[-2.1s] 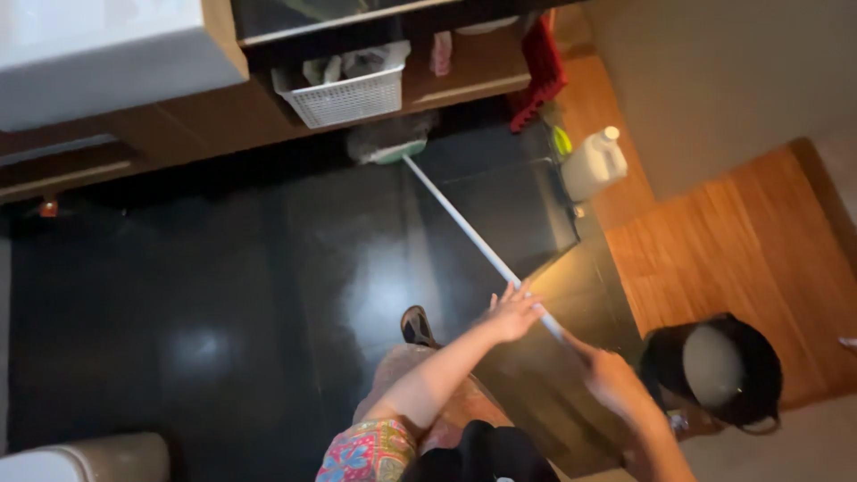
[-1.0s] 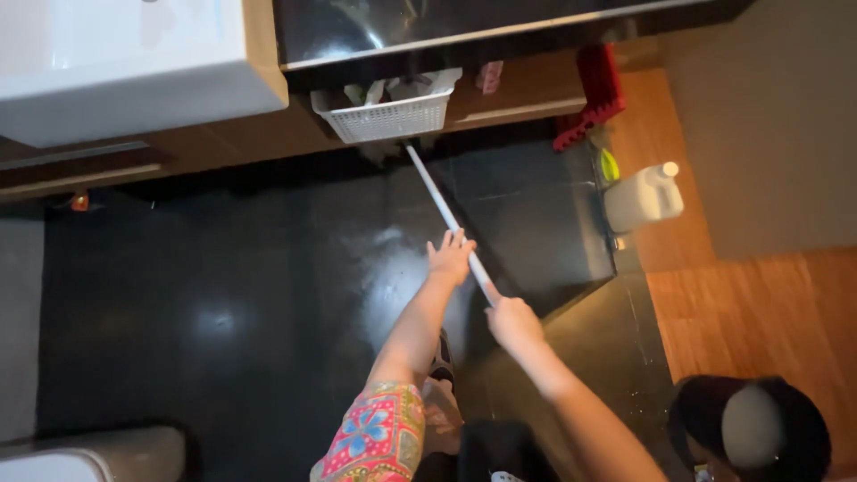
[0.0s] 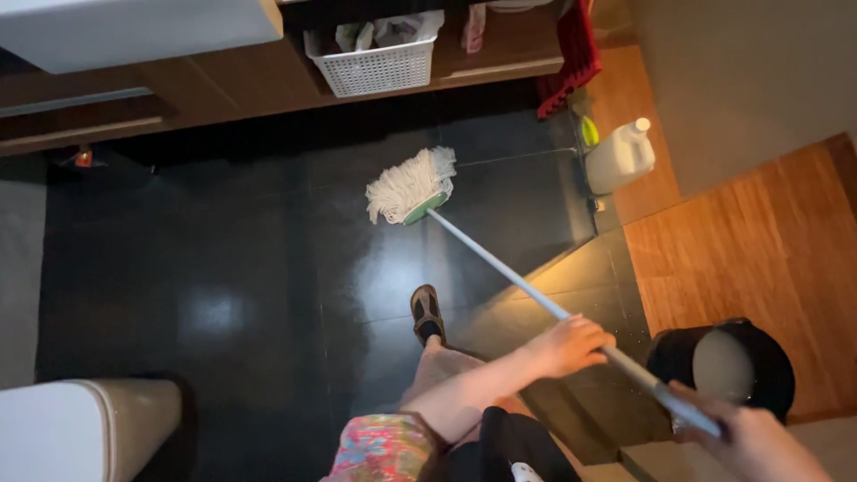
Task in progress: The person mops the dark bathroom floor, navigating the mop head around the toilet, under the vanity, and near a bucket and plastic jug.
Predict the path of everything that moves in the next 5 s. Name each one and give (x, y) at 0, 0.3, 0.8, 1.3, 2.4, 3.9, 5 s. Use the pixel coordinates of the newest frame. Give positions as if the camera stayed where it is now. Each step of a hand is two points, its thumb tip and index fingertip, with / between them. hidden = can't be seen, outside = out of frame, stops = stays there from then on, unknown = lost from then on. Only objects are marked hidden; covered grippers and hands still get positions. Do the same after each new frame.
string mop with pale handle: (506, 272) (480, 217) (369, 130) (434, 183) (349, 135) (402, 181) (528, 282)
left hand: (602, 360)/(610, 342) (563, 282)/(569, 264) (409, 182)/(410, 164) (505, 253)/(508, 235) (401, 183)/(402, 179) (477, 238)/(462, 236) (607, 365)/(620, 358)
right hand: (687, 436)/(671, 388) (629, 318)/(622, 290) (427, 197)/(423, 174) (565, 299)/(554, 267) (419, 205)/(425, 195) (514, 266)/(509, 269) (740, 467)/(711, 468)

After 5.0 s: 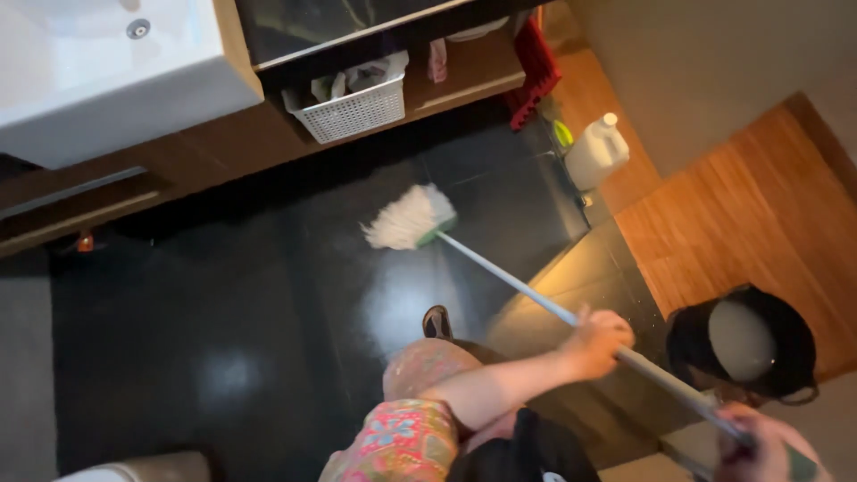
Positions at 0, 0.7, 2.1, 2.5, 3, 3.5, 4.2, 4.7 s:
string mop with pale handle: (522, 288) (497, 236) (551, 303) (495, 218) (434, 143) (520, 230) (546, 246) (481, 122)
left hand: (612, 355)/(622, 346) (560, 318)/(551, 311) (615, 398)/(615, 393) (549, 303)/(537, 298) (458, 200)/(452, 190) (597, 319)/(581, 311) (595, 338)/(585, 329) (503, 184)/(499, 177)
right hand: (754, 431)/(728, 438) (613, 378)/(600, 376) outside (590, 350)/(579, 349) (464, 222)/(463, 221) (656, 367)/(642, 368) (639, 400)/(632, 399) (511, 207)/(511, 206)

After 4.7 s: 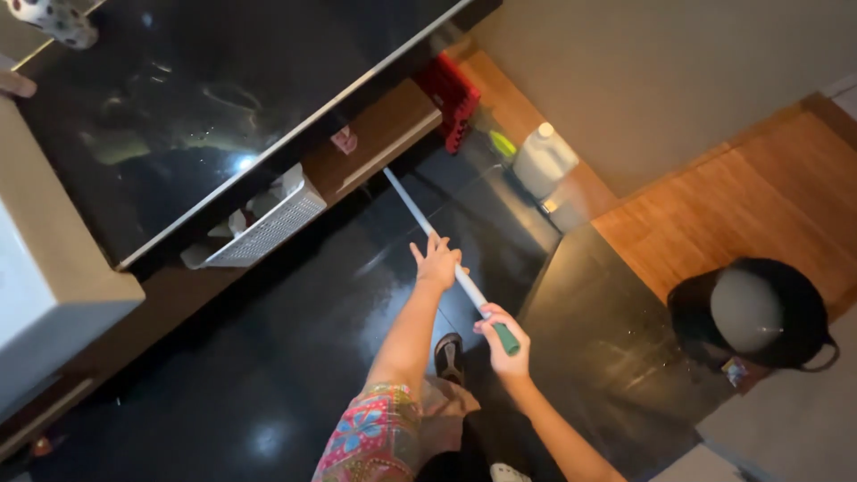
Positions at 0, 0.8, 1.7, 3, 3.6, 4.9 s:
string mop with pale handle: (420, 220) (606, 388) (457, 212) (569, 326) (439, 244) (385, 317)
left hand: (468, 273)/(461, 263) outside (504, 271)/(497, 259) (651, 417)/(647, 410) (491, 294)/(493, 289) (487, 331)/(481, 328)
right hand: (486, 326)/(486, 324) outside (539, 317)/(535, 318) outside (537, 358)/(535, 358) (566, 343)/(563, 347)

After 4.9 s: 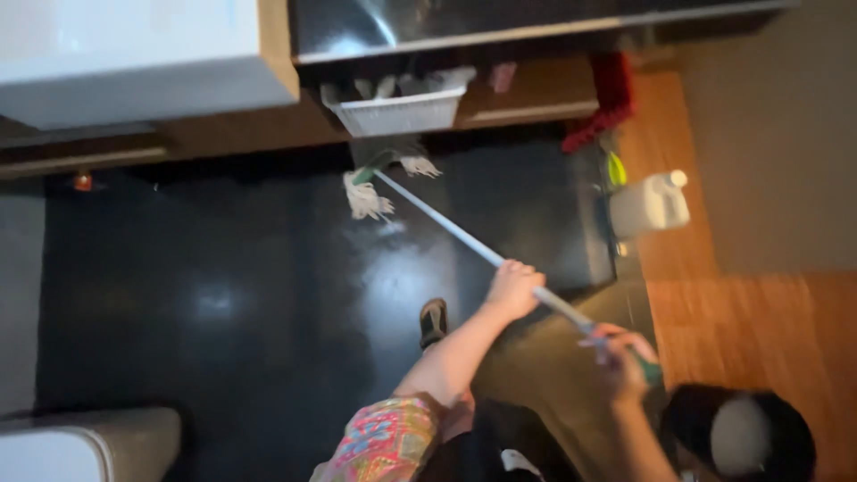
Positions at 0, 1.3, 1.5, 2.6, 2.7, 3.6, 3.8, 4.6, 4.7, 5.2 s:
string mop with pale handle: (458, 233) (530, 283) (491, 282) (399, 295) (460, 295) (496, 330) (385, 366) (382, 412) (431, 404) (597, 379)
left hand: (539, 295)/(535, 290) (615, 301)/(610, 296) (588, 294)/(583, 288) (495, 296)/(480, 293) (567, 309)/(553, 303) (590, 344)/(582, 339) (470, 363)/(463, 363) (471, 387)/(464, 385) (521, 383)/(511, 379) (708, 394)/(701, 388)
right hand: (611, 339)/(606, 342) (807, 352)/(798, 362) (768, 318)/(758, 332) (605, 316)/(598, 320) (713, 327)/(706, 334) (784, 387)/(764, 399) (577, 403)/(574, 411) (584, 447)/(579, 452) (664, 451)/(653, 456) outside

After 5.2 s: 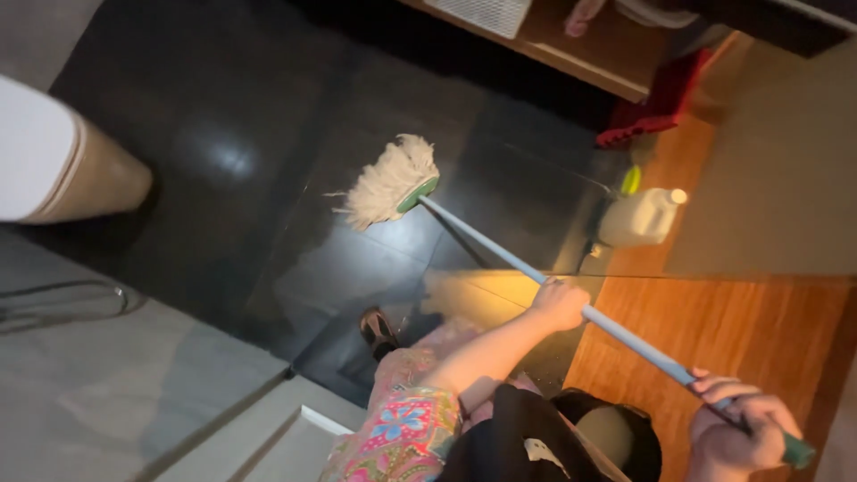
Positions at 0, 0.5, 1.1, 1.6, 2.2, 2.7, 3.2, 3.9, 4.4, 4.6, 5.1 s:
string mop with pale handle: (502, 254) (394, 253) (207, 293) (294, 229) (448, 149) (372, 313) (401, 278) (515, 123) (421, 230) (373, 302) (404, 257)
left hand: (584, 317)/(581, 313) (490, 275)/(485, 270) (311, 281)/(306, 279) (393, 219)/(383, 218) (552, 112)/(540, 116) (453, 255)/(446, 257) (482, 223)/(474, 232) (612, 117)/(605, 114) (507, 187)/(494, 194) (451, 246)/(439, 251) (493, 206)/(483, 213)
right hand: (760, 411)/(735, 417) (656, 290)/(630, 302) (344, 289)/(340, 293) (456, 190)/(450, 192) outside/(703, 28) (539, 210)/(538, 217) (593, 193)/(590, 203) (802, 29)/(785, 56) (618, 129)/(618, 143) (532, 212)/(533, 217) (600, 166)/(593, 172)

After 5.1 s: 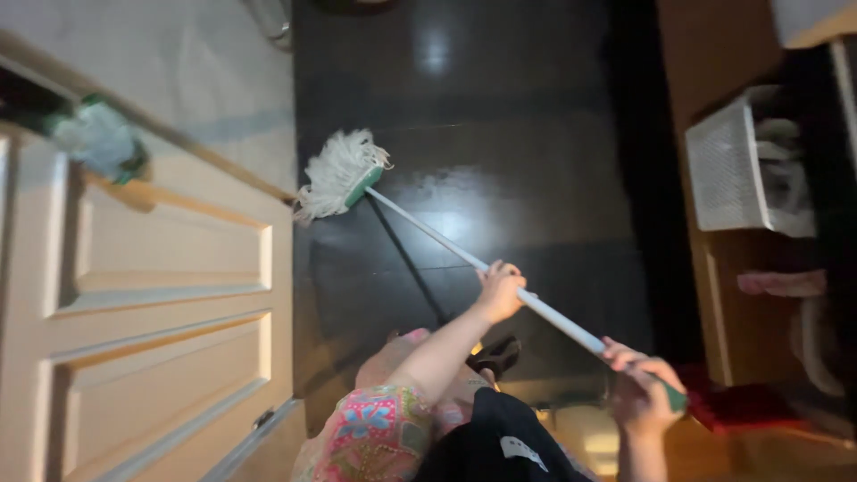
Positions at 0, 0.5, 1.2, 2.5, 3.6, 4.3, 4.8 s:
string mop with pale handle: (447, 244) (616, 283) (521, 252) (615, 282) (602, 110) (560, 458) (576, 420)
left hand: (536, 298)/(524, 293) (698, 383)/(703, 375) (608, 320)/(604, 311) (685, 380)/(701, 368) (583, 197)/(581, 185) outside outside
right hand: (639, 378)/(630, 375) outside (800, 432)/(769, 427) outside (626, 240)/(627, 241) outside outside

